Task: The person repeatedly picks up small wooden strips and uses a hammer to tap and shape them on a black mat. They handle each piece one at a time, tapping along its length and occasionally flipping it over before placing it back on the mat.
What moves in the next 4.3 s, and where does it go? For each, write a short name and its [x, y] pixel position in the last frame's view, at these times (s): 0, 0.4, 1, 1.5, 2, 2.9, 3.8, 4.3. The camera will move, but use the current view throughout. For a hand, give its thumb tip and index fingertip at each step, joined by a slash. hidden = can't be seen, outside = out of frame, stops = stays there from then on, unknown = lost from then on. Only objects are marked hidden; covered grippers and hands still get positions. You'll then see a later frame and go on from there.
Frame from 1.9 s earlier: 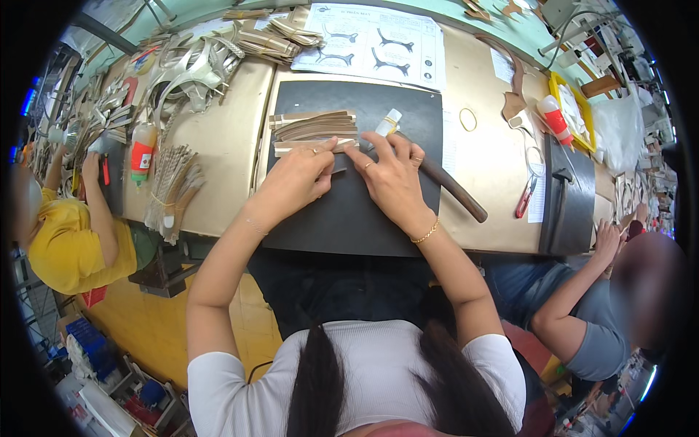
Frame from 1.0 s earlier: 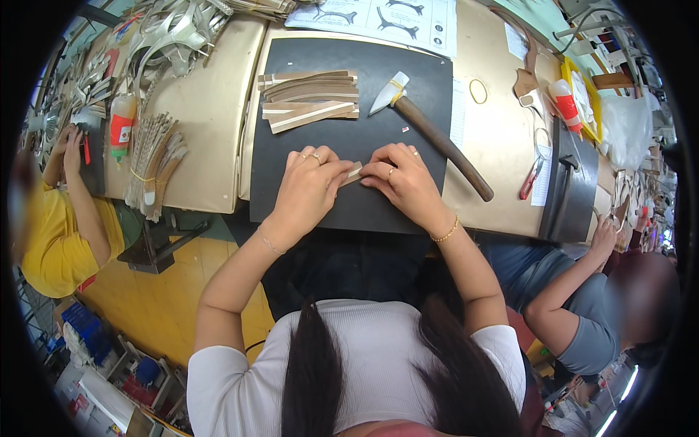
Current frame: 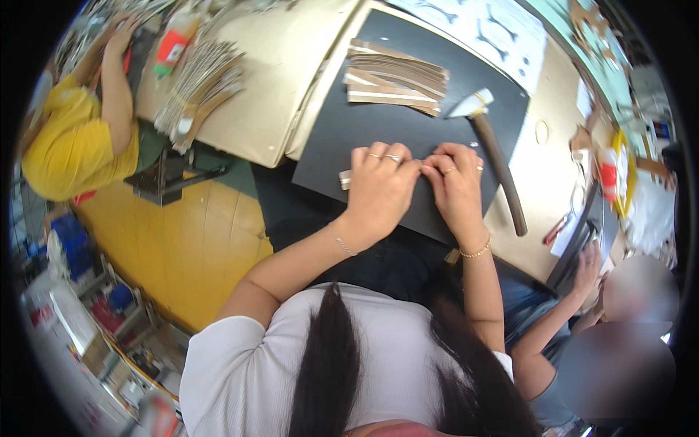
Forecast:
hammer with wooden handle: [495, 155] [495, 155] [495, 155] [495, 160] [476, 207] [468, 208] stops
thin tan and white strip: [382, 173] [382, 172] [379, 170] [380, 170] [378, 172] [376, 159] stops
left hand: [414, 175]/[416, 166] [414, 173]/[414, 168] [407, 173]/[408, 168] [406, 175]/[412, 171] [405, 176]/[413, 171] [401, 165]/[411, 158] stops
right hand: [423, 169]/[429, 163] [455, 165]/[459, 160] [440, 174]/[443, 163] [475, 140]/[490, 117] [459, 187]/[464, 153] [453, 194]/[449, 153] stops

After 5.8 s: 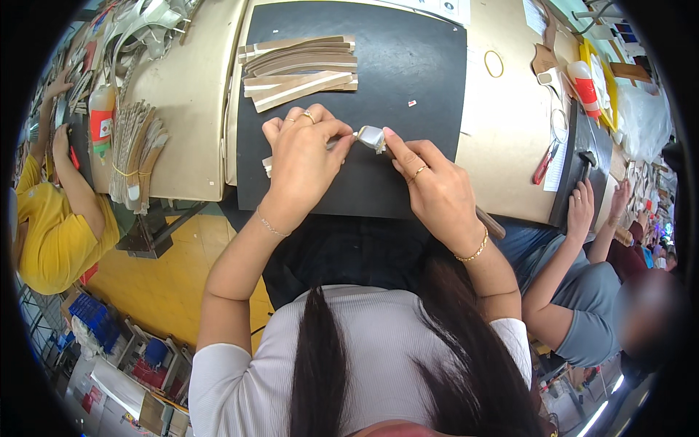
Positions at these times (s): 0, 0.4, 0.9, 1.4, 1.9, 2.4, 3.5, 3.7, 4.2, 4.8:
hammer with wooden handle: [427, 177] [426, 174] [425, 169] [423, 164] [420, 168] [421, 168] [418, 166] stops
thin tan and white strip: [311, 150] [315, 148] [323, 148] [328, 149] [329, 151] [329, 152] [327, 150] [328, 149] stops
right hand: [402, 164]/[384, 130] [404, 161]/[383, 126] [395, 151]/[387, 113] [395, 148]/[388, 109] [391, 151]/[382, 113] [392, 155]/[383, 115] [390, 148]/[379, 110] [388, 149]/[379, 109] [387, 147]/[376, 107] [388, 152]/[373, 113]

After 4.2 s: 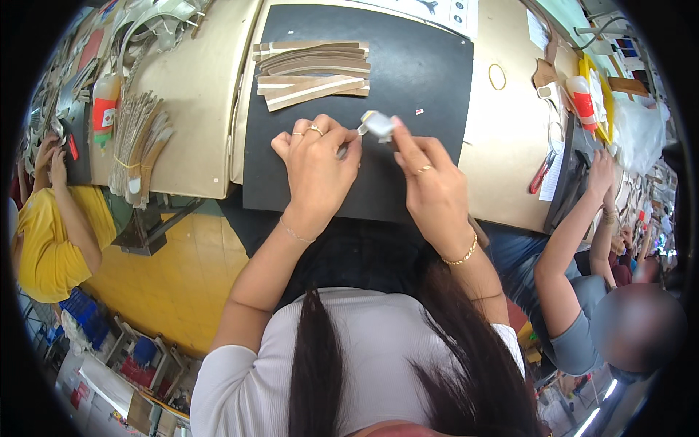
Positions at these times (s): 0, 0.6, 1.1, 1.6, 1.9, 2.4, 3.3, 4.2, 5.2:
hammer with wooden handle: [425, 175] [419, 177] [416, 176] [415, 179] [416, 178] [420, 172] [411, 182] [411, 176] [409, 171]
thin tan and white strip: [339, 153] [338, 153] [341, 149] [342, 149] [342, 148] [345, 141] [345, 138] [345, 136] [348, 128]
left hand: [355, 142]/[349, 139] [350, 148]/[345, 143] [351, 142]/[347, 142] [347, 150]/[342, 143] [345, 150]/[341, 147] [347, 143]/[342, 142] [342, 147]/[337, 145] [339, 152]/[334, 147] [343, 142]/[337, 140]
right hand: [394, 157]/[388, 118] [394, 162]/[383, 124] [396, 161]/[386, 123] [389, 162]/[378, 124] [387, 160]/[378, 122] [389, 160]/[384, 119] [384, 163]/[376, 122] [381, 161]/[370, 121] [387, 159]/[380, 118]

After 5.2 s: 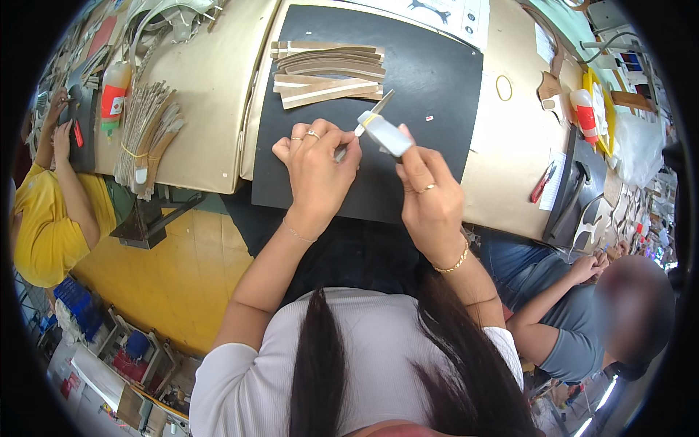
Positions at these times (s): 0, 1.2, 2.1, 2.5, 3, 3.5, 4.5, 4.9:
thin tan and white strip: [358, 131] [358, 135] [359, 135] [360, 134] [377, 126] [362, 131] [360, 132] [364, 125]
left hand: [353, 144]/[347, 142] [347, 152]/[340, 146] [346, 147]/[347, 141] [351, 151]/[350, 140] [368, 135]/[361, 134] [352, 143]/[348, 134] [348, 143]/[342, 140] [356, 136]/[350, 135]
right hand: [396, 163]/[393, 122] [394, 155]/[390, 113] [391, 158]/[384, 122] [394, 161]/[386, 125] [407, 148]/[401, 119] [399, 155]/[393, 119] [391, 160]/[385, 122] [397, 159]/[395, 119]

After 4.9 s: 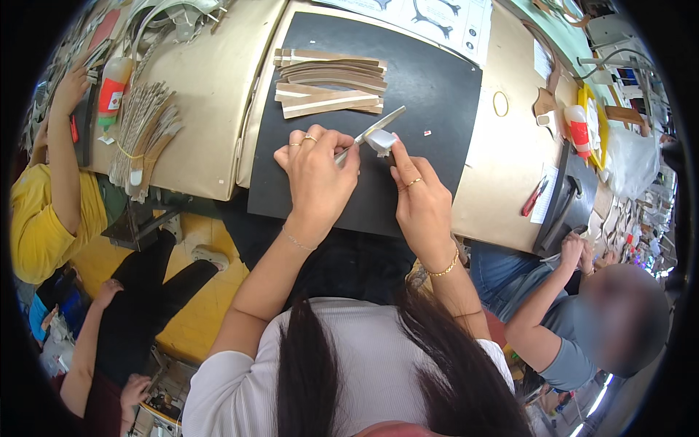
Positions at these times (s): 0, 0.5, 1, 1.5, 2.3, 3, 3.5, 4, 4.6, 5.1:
hammer with wooden handle: [415, 190] [414, 189] [408, 192] [405, 195] [404, 196] [400, 204] [400, 202] [398, 201] [397, 201] [397, 208]
left hand: [354, 148]/[348, 146] [353, 149]/[347, 147] [346, 155]/[340, 151] [346, 153]/[342, 153] [340, 162]/[335, 157] [340, 163]/[334, 161] [333, 167]/[326, 161] [329, 170]/[324, 166] stops
right hand: [395, 172]/[395, 133] [390, 174]/[392, 136] [383, 172]/[379, 134] [383, 173]/[381, 132] [380, 176]/[373, 141] [376, 183]/[369, 142] [374, 183]/[363, 145] [371, 185]/[358, 146] stops

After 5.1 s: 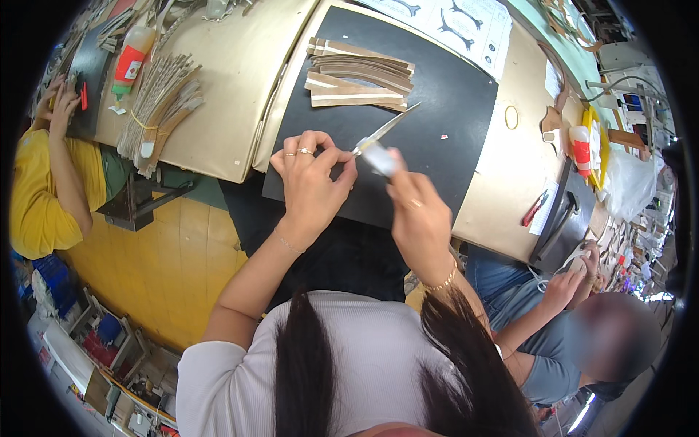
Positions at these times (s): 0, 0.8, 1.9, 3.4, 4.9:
hammer with wooden handle: [414, 205] [465, 184] [463, 175] stops
thin tan and white strip: [382, 129] [382, 140] [360, 164] stops
left hand: [347, 165]/[344, 161] [355, 184]/[352, 169] [348, 205]/[374, 195] [349, 217]/[374, 197] [344, 217]/[376, 198]
right hand: [388, 186]/[386, 144] [445, 170]/[449, 144] [384, 208]/[390, 198] [387, 201]/[393, 198] [401, 221]/[390, 193]

